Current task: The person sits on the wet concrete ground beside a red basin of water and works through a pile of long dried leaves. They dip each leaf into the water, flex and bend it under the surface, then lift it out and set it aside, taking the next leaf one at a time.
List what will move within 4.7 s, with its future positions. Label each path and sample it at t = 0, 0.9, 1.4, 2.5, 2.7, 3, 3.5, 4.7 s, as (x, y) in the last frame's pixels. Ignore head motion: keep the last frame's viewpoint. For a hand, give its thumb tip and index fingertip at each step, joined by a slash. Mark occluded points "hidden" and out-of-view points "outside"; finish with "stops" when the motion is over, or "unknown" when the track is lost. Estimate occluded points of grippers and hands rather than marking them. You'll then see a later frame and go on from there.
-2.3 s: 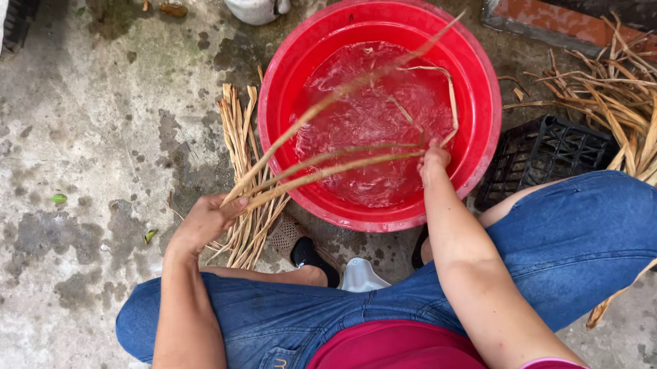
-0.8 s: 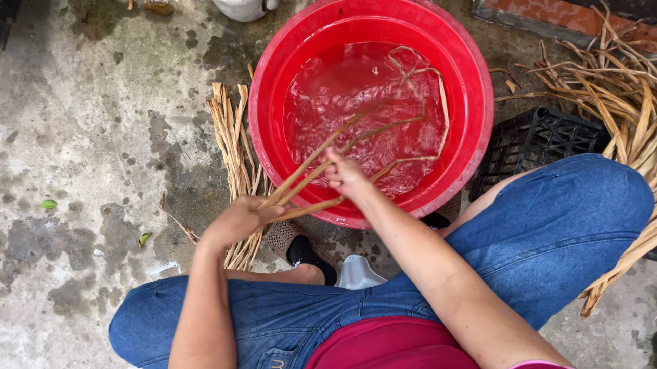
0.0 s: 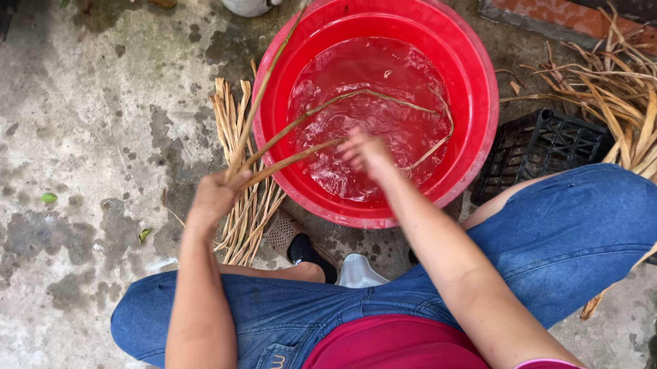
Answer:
bunch of long dried leaves: (303, 128) (297, 160) (302, 160) (347, 133) (347, 116) (363, 158) (388, 137) (374, 128)
left hand: (247, 176)/(250, 185) (207, 185)/(209, 194) (190, 195)/(194, 197) (284, 183)/(290, 195) (314, 193)/(316, 203) (291, 197)/(294, 209) (310, 207)/(309, 209) (310, 164)/(305, 152)
right hand: (352, 133)/(344, 145) (390, 118)/(378, 129) (419, 114)/(406, 120) (349, 127)/(336, 144) (317, 157)/(315, 165) (410, 125)/(404, 128) (357, 139)/(350, 150) (357, 157)/(363, 153)

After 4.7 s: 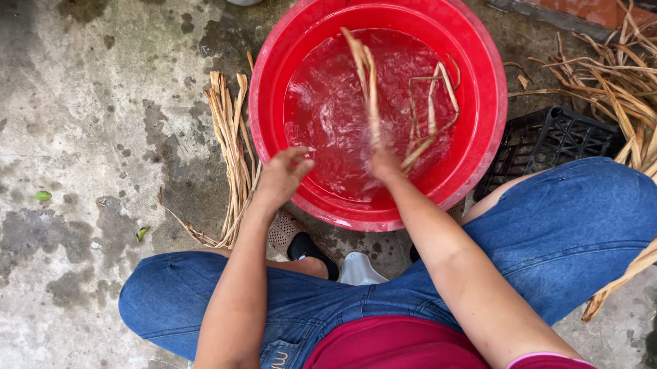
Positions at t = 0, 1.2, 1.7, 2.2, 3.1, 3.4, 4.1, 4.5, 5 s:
bunch of long dried leaves: (376, 123) (368, 161) (353, 143) (358, 153) (344, 149) (357, 178) (356, 172) (344, 168) (367, 178)
left hand: (310, 164)/(304, 150) (348, 180)/(351, 181) (339, 183)/(335, 180) (338, 176)/(342, 182) (314, 170)/(320, 178) (324, 196)/(331, 203) (330, 199)/(329, 197) (341, 198)/(341, 189) (339, 216)/(343, 203)
right hand: (358, 154)/(363, 148) (391, 114)/(382, 130) (349, 131)/(349, 151) (361, 126)/(354, 140) (342, 131)/(332, 148) (406, 114)/(396, 122) (425, 110)/(413, 117) (337, 145)/(334, 162) (412, 110)/(399, 122)

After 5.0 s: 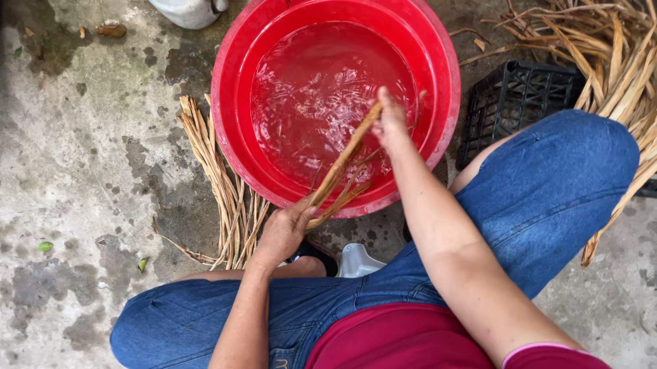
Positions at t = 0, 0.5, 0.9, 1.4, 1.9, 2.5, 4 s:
bunch of long dried leaves: (339, 166) (339, 167) (279, 165) (329, 167) (289, 164) (354, 37) (339, 63)
left hand: (315, 206)/(318, 194) (309, 210)/(312, 196) (268, 169)/(275, 166) (334, 200)/(334, 181) (287, 173)/(296, 162) (225, 123)/(218, 104) (340, 164)/(343, 155)
right hand: (371, 92)/(362, 107) (378, 90)/(364, 109) (291, 148)/(299, 178) (317, 148)/(321, 141) (305, 158)/(292, 111) (360, 91)/(363, 82) (351, 133)/(349, 135)

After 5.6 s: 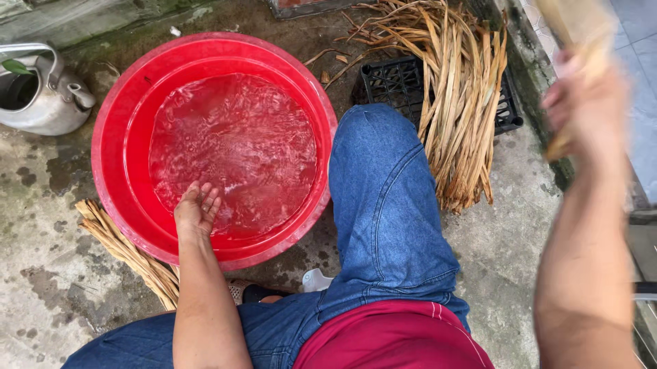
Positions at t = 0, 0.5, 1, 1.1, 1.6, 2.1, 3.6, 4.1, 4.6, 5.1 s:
bunch of long dried leaves: hidden hidden hidden hidden hidden (176, 258) (209, 136) (195, 150) (195, 145) (229, 128)
left hand: (193, 180)/(198, 173) (185, 189)/(183, 183) (76, 269)/(74, 265) (97, 282)/(97, 278) (217, 263)/(187, 273) (192, 264)/(186, 271) (174, 181)/(162, 166) (274, 195)/(273, 194) (252, 184)/(258, 184) (281, 191)/(288, 209)
right hand: (556, 67)/(550, 68) (461, 156)/(482, 142) (256, 122)/(242, 99) (227, 142)/(208, 125) (221, 173)/(207, 158) (231, 176)/(216, 161) (246, 145)/(260, 124) (255, 182)/(253, 179) (250, 187)/(247, 192) (244, 163)/(243, 162)

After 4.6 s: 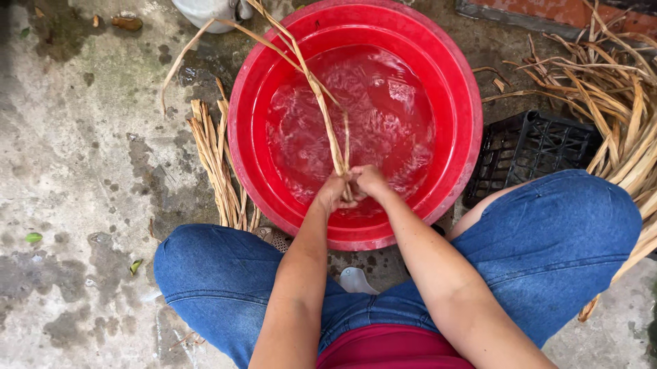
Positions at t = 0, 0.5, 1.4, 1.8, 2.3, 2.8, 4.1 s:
bunch of long dried leaves: (322, 105) (367, 108) (361, 163) (340, 186) (291, 150) (315, 167) (296, 149)
left hand: (352, 167)/(355, 169) (380, 193)/(375, 211) (350, 226)/(344, 241) (238, 234)/(252, 235) (274, 216)/(267, 203) (200, 215)/(205, 205) (279, 226)/(281, 205)
right hand: (349, 169)/(343, 172) (359, 147)/(357, 144) (339, 157)/(336, 159) (422, 134)/(414, 135) (316, 160)/(308, 174) (385, 127)/(376, 139) (287, 185)/(287, 193)

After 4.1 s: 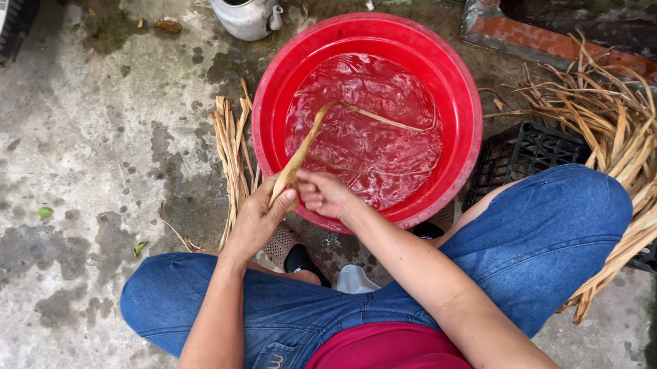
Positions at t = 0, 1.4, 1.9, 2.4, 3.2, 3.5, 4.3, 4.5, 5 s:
bunch of long dried leaves: (313, 133) (327, 162) (300, 156) (318, 173) (269, 137) (326, 140) (259, 139) (308, 146) (295, 182)
left hand: (293, 195)/(295, 180) (283, 203)/(292, 210) (236, 197)/(232, 183) (253, 208)/(257, 200) (184, 187)/(191, 182) (265, 203)/(269, 190) (207, 180)/(227, 179) (272, 192)/(287, 193) (188, 205)/(204, 204)
right hand: (300, 170)/(299, 178) (325, 161)/(317, 164) (383, 131)/(375, 130) (352, 133)/(346, 146) (372, 117)/(359, 127) (312, 143)/(308, 161) (343, 143)/(328, 158) (295, 165)/(284, 183) (409, 135)/(404, 137)

